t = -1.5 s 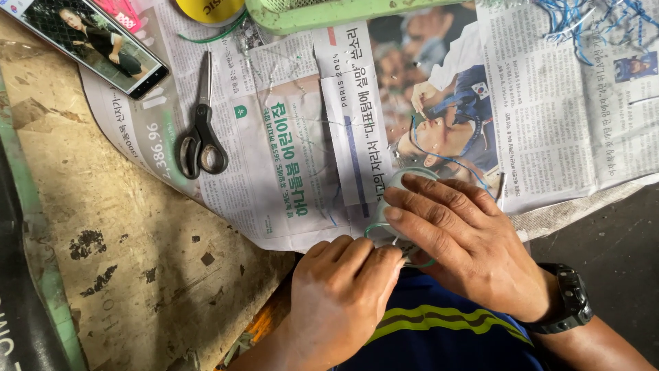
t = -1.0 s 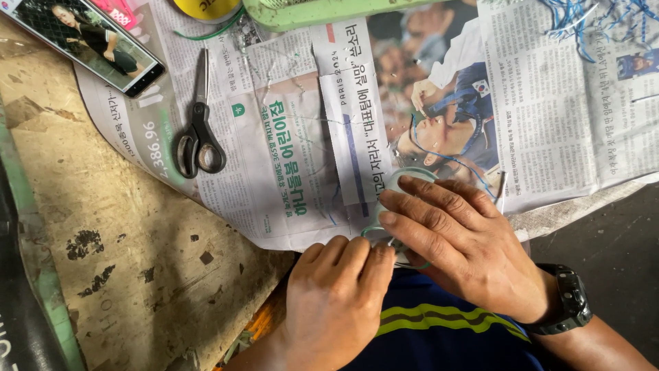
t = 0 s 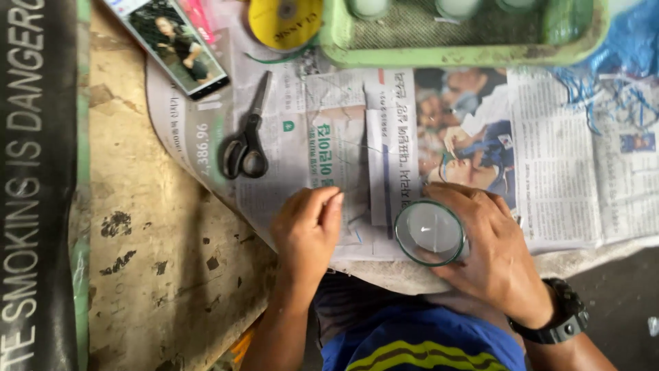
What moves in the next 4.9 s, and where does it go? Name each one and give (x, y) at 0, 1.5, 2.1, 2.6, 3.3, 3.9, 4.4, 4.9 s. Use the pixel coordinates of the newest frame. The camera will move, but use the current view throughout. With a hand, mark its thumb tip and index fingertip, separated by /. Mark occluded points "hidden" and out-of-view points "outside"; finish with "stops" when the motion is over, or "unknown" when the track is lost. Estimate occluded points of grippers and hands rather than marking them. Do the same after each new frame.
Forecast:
white candle in clear glass: (430, 230) outside outside outside hidden hidden hidden hidden
white candle in clear glass: (456, 7) (456, 7) (456, 7) (456, 7) (546, 226) outside (551, 254) (480, 260)
small razor blade: hidden hidden hidden hidden hidden hidden (342, 198) (421, 278)
left hand: (337, 191)/(336, 192) (346, 198)/(347, 198) (349, 202)/(349, 202) (350, 205)/(348, 203) (341, 204)/(341, 203) (346, 204)/(345, 202) (330, 204)/(328, 201) (405, 286)/(404, 270)
right hand: (416, 258)/(432, 191) outside outside outside (633, 230)/(620, 208) outside (506, 286)/(577, 201) (453, 275)/(497, 229)

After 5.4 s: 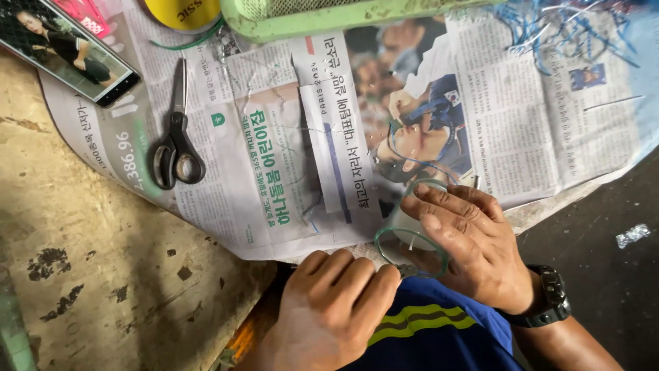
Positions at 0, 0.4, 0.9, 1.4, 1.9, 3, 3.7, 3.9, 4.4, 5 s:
white candle in clear glass: (414, 232) (412, 229) (410, 226) (411, 228) (412, 229) (364, 256) (420, 224) (476, 204) outside outside
small razor blade: hidden hidden hidden hidden hidden (308, 210) (313, 201) (314, 203) (319, 200) (325, 206)
left hand: (390, 275)/(384, 278) (389, 254)/(381, 270) (391, 252)/(384, 267) (381, 245)/(376, 265) (386, 247)/(375, 247) (305, 208)/(304, 212) (307, 205)/(307, 205) (310, 206)/(309, 205) (314, 204)/(313, 201) (316, 209)/(313, 209)
right hand: (396, 249)/(427, 217) (416, 243)/(404, 223) (414, 243)/(403, 222) (417, 252)/(408, 214) (410, 255)/(410, 204) (365, 267)/(364, 193) (427, 261)/(450, 156) (472, 245)/(512, 137) outside outside

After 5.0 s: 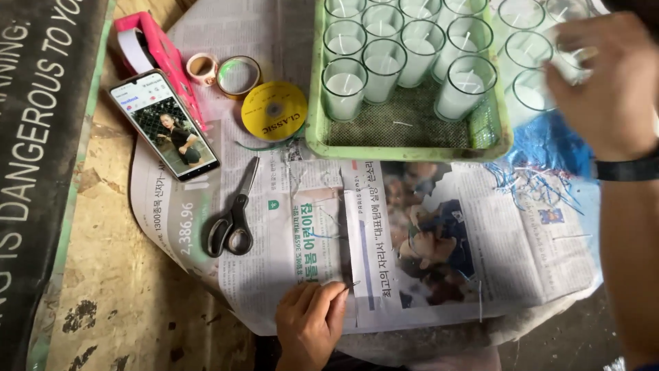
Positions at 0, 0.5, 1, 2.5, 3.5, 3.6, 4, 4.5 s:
white candle in clear glass: (464, 90) (493, 119) (462, 283) (443, 285) (433, 292) (428, 293) (420, 296) (448, 295)
small razor blade: (352, 285) (349, 285) (346, 283) (431, 311) (417, 306) (415, 307) (405, 305) (381, 311)
left hand: (346, 287)/(341, 287) (342, 290)/(339, 288) (341, 290)/(337, 285) (423, 315)/(417, 306) (406, 307)/(404, 303) (406, 311)/(399, 304) (393, 309)/(389, 306) (366, 326)/(367, 313)
right hand: (551, 59)/(554, 30) (513, 145)/(529, 130) (485, 315)/(478, 291) (430, 318)/(449, 249) (419, 327)/(436, 258) (410, 321)/(431, 256) (408, 315)/(426, 260) (443, 327)/(451, 252)

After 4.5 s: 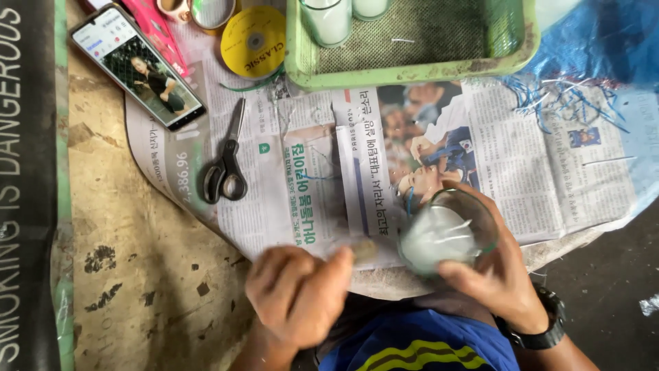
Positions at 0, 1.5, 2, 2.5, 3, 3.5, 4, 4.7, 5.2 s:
white candle in clear glass: (446, 233) (445, 286) (448, 288) (446, 290) (442, 287) (431, 284) (441, 282) (428, 248) (424, 243)
small razor blade: (362, 250) (424, 278) (415, 267) (414, 263) (423, 266) (431, 273) (393, 240) (409, 267) (411, 260)
left hand: (347, 266)/(345, 252) (420, 294)/(406, 275) (411, 285)/(397, 265) (398, 271)/(396, 263) (424, 285)/(408, 263) (420, 286)/(417, 274) (384, 242)/(374, 253) (394, 271)/(391, 269) (395, 259)/(387, 260)
right hand: (439, 265)/(455, 187) (487, 267)/(427, 254) (483, 265)/(419, 258) (478, 271)/(418, 244) (475, 269)/(422, 242) (456, 269)/(406, 235) (477, 259)/(415, 231) (421, 255)/(432, 212) (449, 241)/(415, 223)

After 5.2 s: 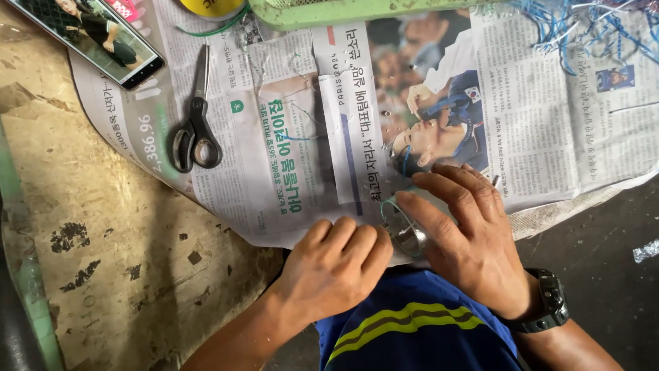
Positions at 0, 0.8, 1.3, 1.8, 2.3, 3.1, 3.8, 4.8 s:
white candle in clear glass: (414, 218) (430, 224) (488, 218) outside (643, 185) (459, 213) (493, 224) (472, 238)
small razor blade: (399, 237) (345, 212) (312, 197) (327, 183) (321, 187) (360, 217) (422, 265) (317, 176)
left hand: (381, 237)/(373, 237) (408, 250)/(394, 255) (301, 205)/(298, 202) (317, 189)/(316, 186) (312, 192)/(309, 189) (421, 243)/(417, 237) (403, 273)/(401, 260) (308, 184)/(306, 181)
right hand: (443, 214)/(404, 197) (416, 240)/(429, 204) (477, 260)/(496, 163) outside outside (481, 216)/(469, 179) (563, 225)/(478, 153) (433, 244)/(497, 189)

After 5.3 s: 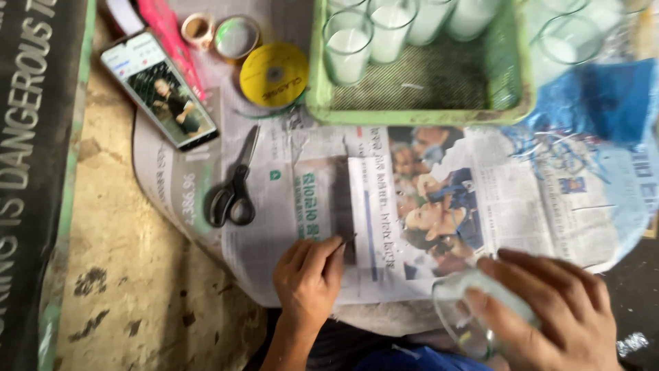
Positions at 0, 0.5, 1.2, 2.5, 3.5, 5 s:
white candle in clear glass: (482, 309) (638, 63) (627, 78) (627, 78) (627, 78) hidden
white candle in clear glass: (348, 48) (348, 48) (348, 48) (570, 283) (493, 297) (488, 305)
small razor blade: (349, 239) (347, 237) (349, 239) hidden (461, 319) (379, 261)
left hand: (340, 244)/(339, 243) (337, 244)/(335, 241) (338, 243)/(338, 242) (330, 246)/(328, 242) (441, 320)/(446, 309) (369, 266)/(364, 260)
right hand: (482, 319)/(481, 281) (588, 83)/outside (407, 69)/(392, 22) (520, 307)/(618, 250) (461, 330)/(522, 248) (457, 338)/(524, 270)

